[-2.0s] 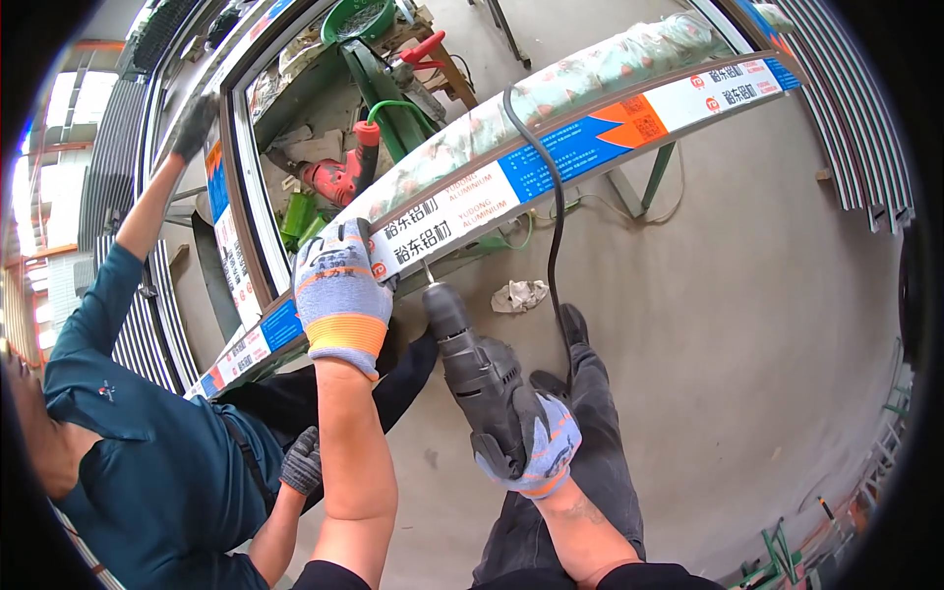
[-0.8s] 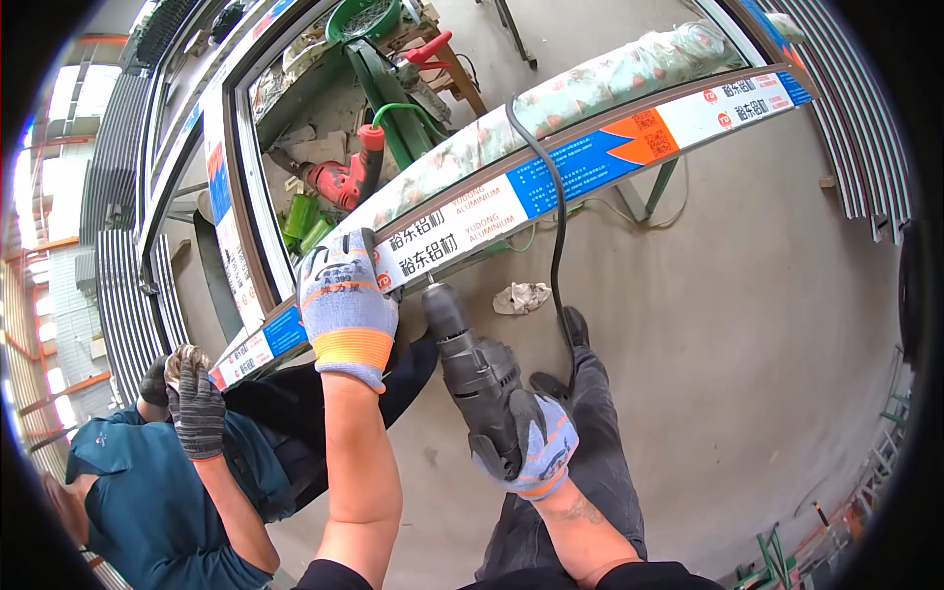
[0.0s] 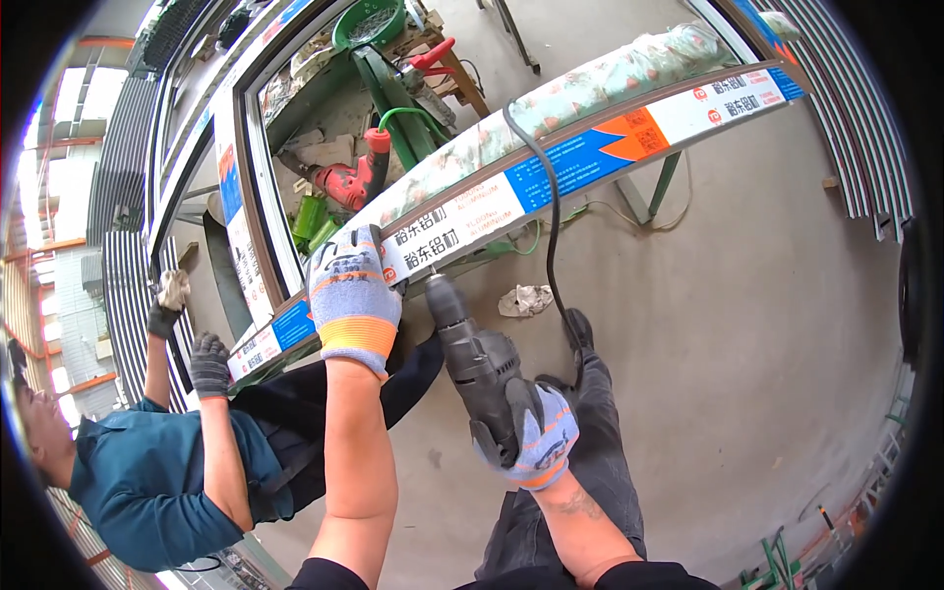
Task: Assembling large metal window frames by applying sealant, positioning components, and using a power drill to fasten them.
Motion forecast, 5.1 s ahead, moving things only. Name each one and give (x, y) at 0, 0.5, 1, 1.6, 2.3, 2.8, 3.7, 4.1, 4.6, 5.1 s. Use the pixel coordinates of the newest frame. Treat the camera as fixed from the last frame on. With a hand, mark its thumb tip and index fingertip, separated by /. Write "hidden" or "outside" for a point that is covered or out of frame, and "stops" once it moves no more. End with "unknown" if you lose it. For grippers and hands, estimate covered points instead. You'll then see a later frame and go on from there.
black corded power drill: (481, 366) (493, 380) (741, 456) hidden hidden outside (367, 37) (329, 78) (309, 89) hidden
large aluminum window frame with printed tape: (431, 94) (415, 76) outside outside stops
left hand: (379, 282)/(366, 237) (385, 269)/(370, 230) (389, 264)/(370, 230) (615, 407)/(586, 377) (607, 432)/(596, 433) (726, 405)/(719, 414) (539, 266)/(539, 279) (424, 222)/(425, 236) (325, 132)/(327, 144) (625, 204)/(606, 204)
right hand: (480, 421)/(505, 388) (501, 424)/(529, 397) (688, 501)/(744, 450) unknown

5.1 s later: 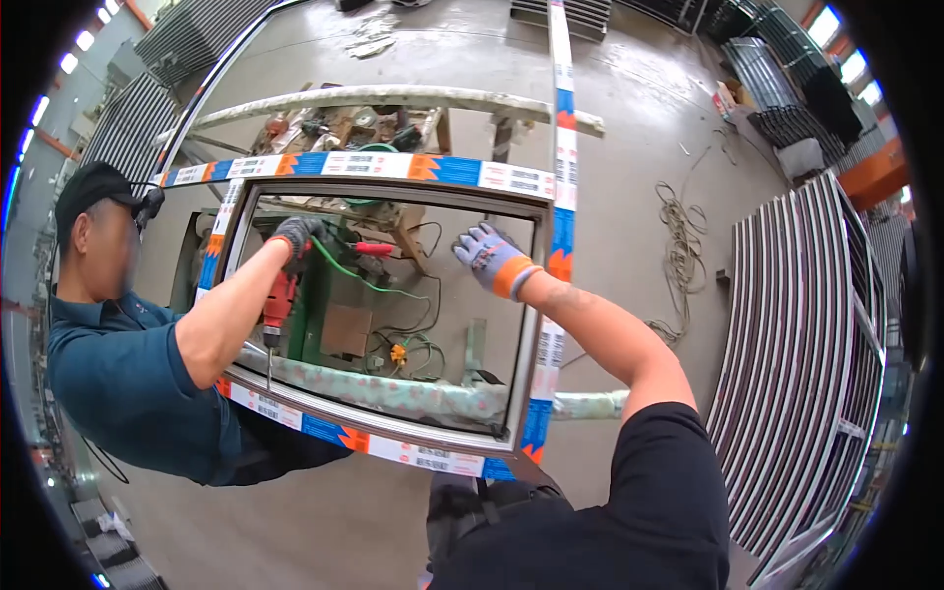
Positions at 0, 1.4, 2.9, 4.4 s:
large aluminum window frame with printed tape: (361, 165) (361, 165) (361, 165) outside
left hand: (385, 437)/(379, 428) (590, 444)/(582, 439) (614, 170)/(609, 180) outside
right hand: (472, 262)/(463, 253) (646, 530)/(640, 534) (724, 219)/(723, 223) outside

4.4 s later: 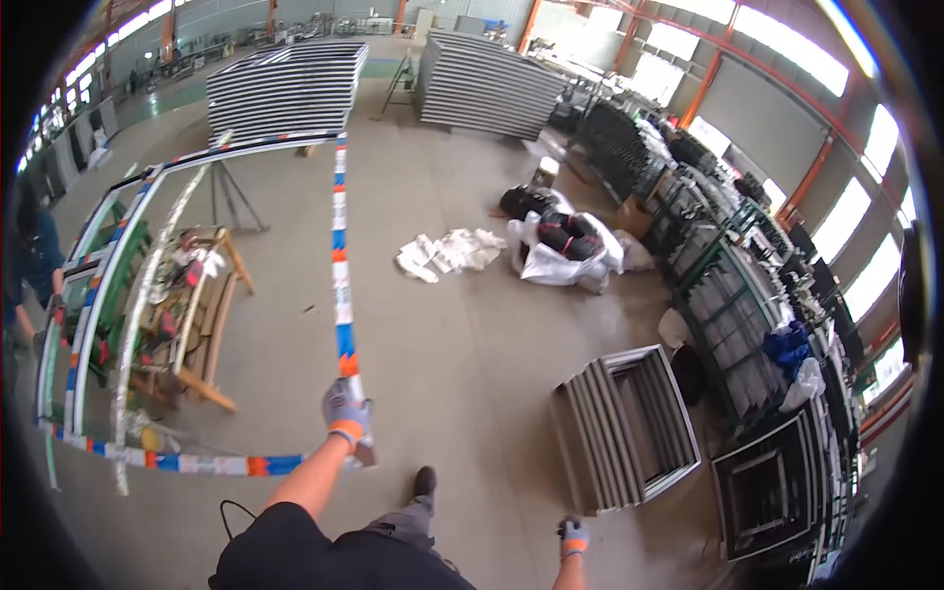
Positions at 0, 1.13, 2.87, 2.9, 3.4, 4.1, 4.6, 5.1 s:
large aluminum window frame with printed tape: (199, 302) (234, 242) (199, 232) (198, 234) (196, 239) (193, 246) (187, 253) (186, 255)
left hand: (377, 400)/(359, 380) (344, 355)/(327, 356) (361, 370)/(354, 376) (360, 369)/(354, 375) (361, 363)/(356, 370) stops
right hand: (568, 528)/(568, 528) (539, 299)/(536, 299) (334, 211)/(338, 214) stops

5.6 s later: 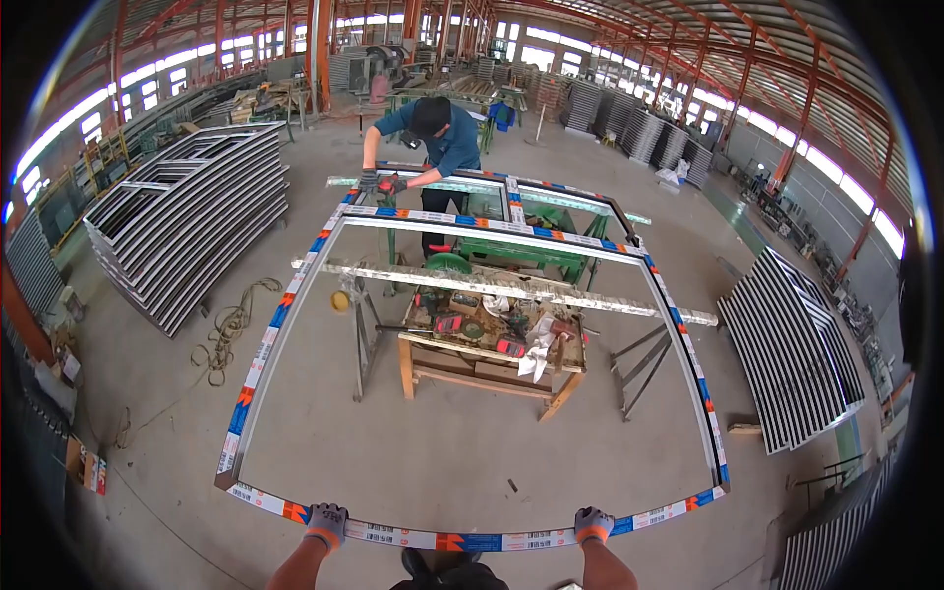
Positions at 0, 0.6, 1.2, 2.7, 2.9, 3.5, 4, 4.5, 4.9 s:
large aluminum window frame with printed tape: (481, 324) (521, 336) (517, 337) (486, 329) stops

